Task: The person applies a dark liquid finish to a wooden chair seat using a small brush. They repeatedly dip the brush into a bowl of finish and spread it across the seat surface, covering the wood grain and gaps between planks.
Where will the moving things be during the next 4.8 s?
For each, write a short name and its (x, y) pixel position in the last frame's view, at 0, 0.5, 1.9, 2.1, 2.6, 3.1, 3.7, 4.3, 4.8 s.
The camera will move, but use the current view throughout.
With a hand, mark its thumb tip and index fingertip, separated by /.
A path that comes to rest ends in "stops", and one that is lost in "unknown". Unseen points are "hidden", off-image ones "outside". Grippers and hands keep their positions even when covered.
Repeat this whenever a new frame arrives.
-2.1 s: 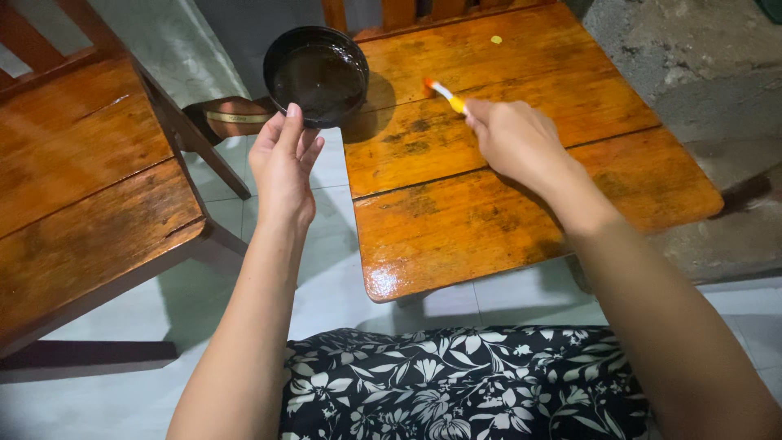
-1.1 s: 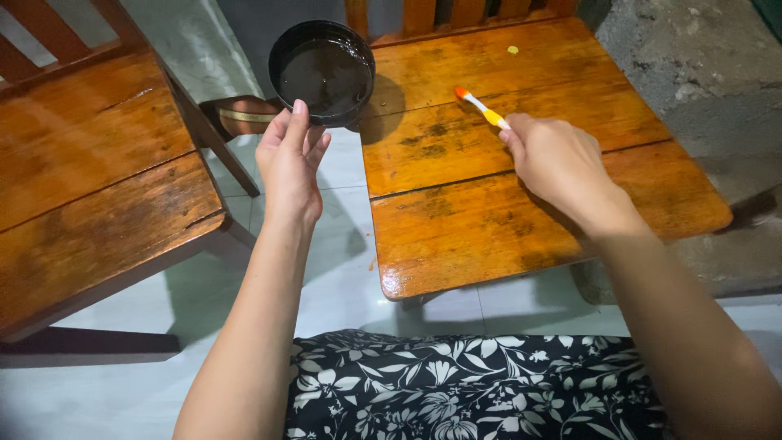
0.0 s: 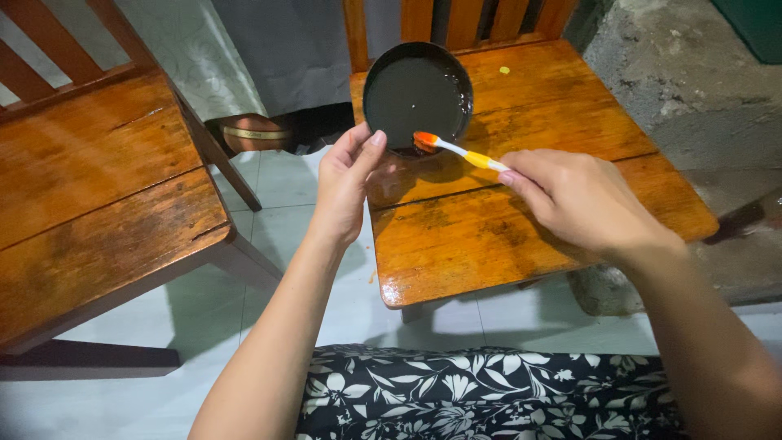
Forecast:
round black bowl: (418, 98) (419, 106) (283, 88) (284, 88) (283, 88) (290, 87) (294, 88) stops
yellow and white toothbrush: (477, 159) (484, 159) (411, 120) (395, 124) (413, 115) (425, 108) (426, 102) (425, 99) (403, 101)
left hand: (380, 136)/(386, 121) (380, 137)/(389, 129) (276, 117)/(284, 116) (277, 118)/(285, 117) (276, 116)/(285, 117) (281, 116)/(290, 117) (285, 116)/(293, 117) stops
right hand: (505, 178)/(503, 166) (516, 181)/(518, 181) (424, 137)/(423, 131) (413, 142)/(413, 136) (436, 139)/(431, 129) (440, 129)/(440, 122) (438, 115)/(442, 108) (438, 116)/(439, 99) (417, 116)/(420, 101)

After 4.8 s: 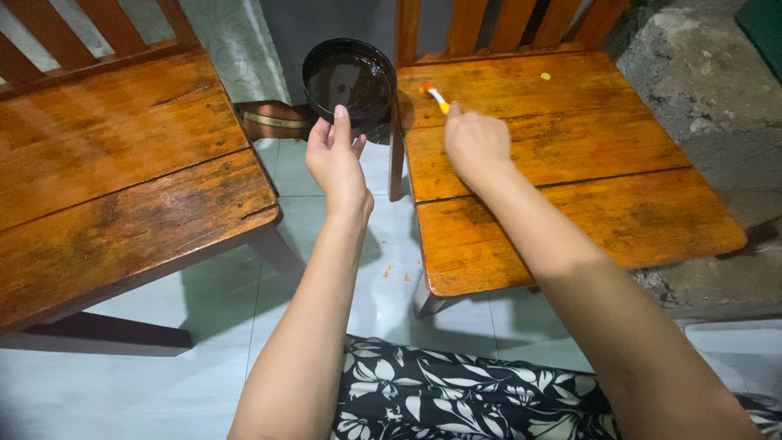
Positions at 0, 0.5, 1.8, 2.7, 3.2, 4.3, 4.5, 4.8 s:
yellow and white toothbrush: (444, 106) (420, 108) (416, 95) (428, 89) (415, 86) (454, 79) (443, 86) (446, 116)
right hand: (457, 122)/(459, 108) (437, 120)/(439, 110) (431, 105)/(435, 99) (441, 102)/(444, 96) (429, 95)/(433, 91) (463, 86)/(468, 89) (459, 97)/(460, 93) (463, 131)/(461, 118)

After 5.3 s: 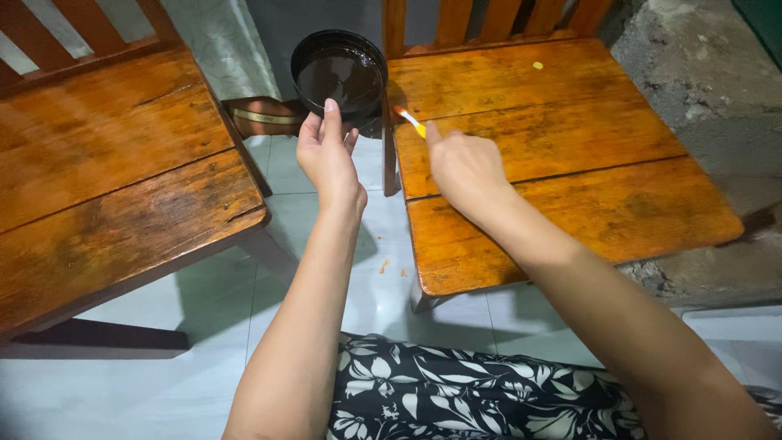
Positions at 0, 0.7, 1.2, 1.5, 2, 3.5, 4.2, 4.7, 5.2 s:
round black bowl: (338, 76) (340, 73) (340, 73) (345, 73) (345, 74) (103, 197) (361, 85) (364, 81) (366, 89)
yellow and white toothbrush: (419, 128) (407, 127) (481, 114) (439, 116) (449, 100) (304, 147) (467, 151) (501, 150) (490, 153)
left hand: (328, 104)/(334, 103) (330, 102)/(335, 102) (331, 103)/(336, 103) (334, 103)/(339, 101) (333, 103)/(338, 102) (66, 259)/(72, 258) (340, 117)/(344, 121) (344, 114)/(347, 118) (347, 121)/(350, 121)
right hand: (446, 150)/(437, 122) (431, 148)/(423, 122) (499, 134)/(495, 109) (456, 134)/(455, 116) (465, 113)/(470, 107) (320, 165)/(313, 161) (488, 180)/(481, 152) (529, 183)/(516, 151) (517, 191)/(500, 153)

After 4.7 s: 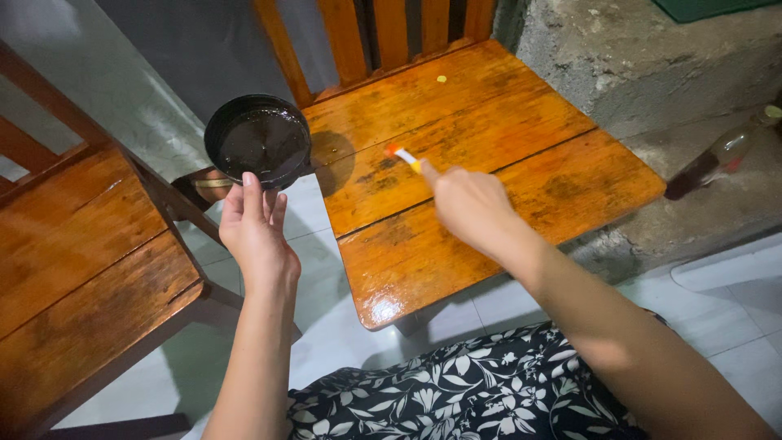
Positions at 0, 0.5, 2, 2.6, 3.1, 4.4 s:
round black bowl: (258, 142) (264, 146) (295, 145) (261, 152) (298, 147) (323, 145)
yellow and white toothbrush: (415, 165) (405, 171) (411, 168) (381, 155) (373, 136) (376, 181)
left hand: (245, 177)/(254, 178) (252, 181)/(261, 178) (282, 180)/(288, 175) (252, 184)/(260, 182) (286, 181)/(292, 174) (310, 179)/(304, 165)
right hand: (447, 190)/(431, 162) (438, 201)/(416, 168) (447, 203)/(423, 167) (414, 181)/(390, 153) (402, 169)/(385, 136) (407, 197)/(393, 177)

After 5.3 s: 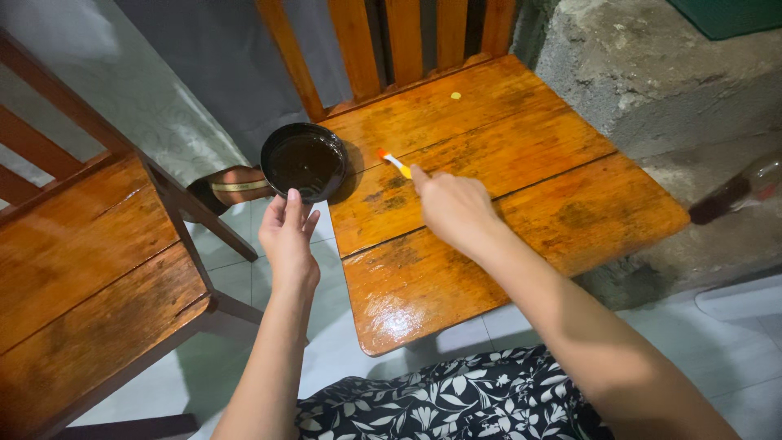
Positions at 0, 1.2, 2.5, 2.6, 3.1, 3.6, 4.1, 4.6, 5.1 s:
yellow and white toothbrush: (404, 170) (398, 169) (401, 152) (398, 158) (425, 142) (412, 152) (426, 147) (434, 144) (431, 135)
right hand: (433, 192)/(419, 167) (428, 197)/(409, 163) (433, 186)/(417, 150) (428, 187)/(410, 153) (449, 167)/(440, 138) (442, 179)/(423, 147) (454, 177)/(438, 144) (460, 173)/(445, 140) (447, 160)/(441, 134)

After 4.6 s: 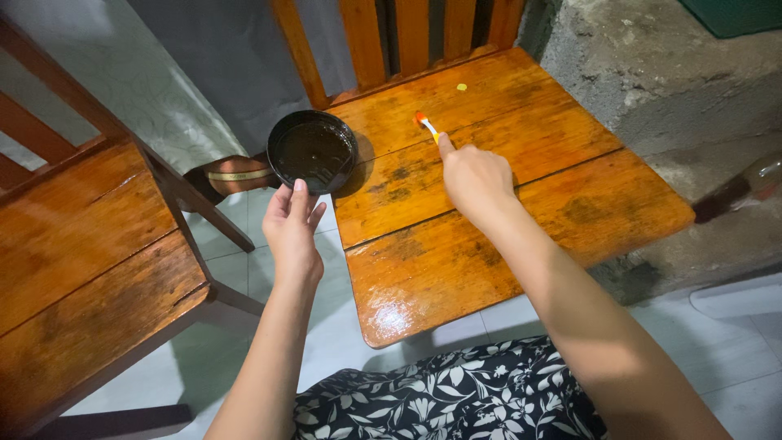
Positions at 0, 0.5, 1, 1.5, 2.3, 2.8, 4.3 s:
round black bowl: (312, 152) (315, 149) (320, 145) (335, 140) (342, 145) (319, 145) (314, 135)
yellow and white toothbrush: (436, 136) (434, 126) (402, 130) (400, 175) (400, 178) (429, 120) (395, 116)
left hand: (298, 183)/(303, 179) (301, 182)/(302, 173) (307, 180)/(307, 170) (319, 179)/(316, 166) (327, 179)/(324, 165) (307, 175)/(310, 166) (303, 167)/(308, 160)
right hand: (462, 166)/(448, 133) (450, 152)/(443, 126) (421, 152)/(418, 138) (422, 188)/(421, 181) (425, 188)/(422, 180) (440, 134)/(450, 136) (414, 129)/(416, 127)

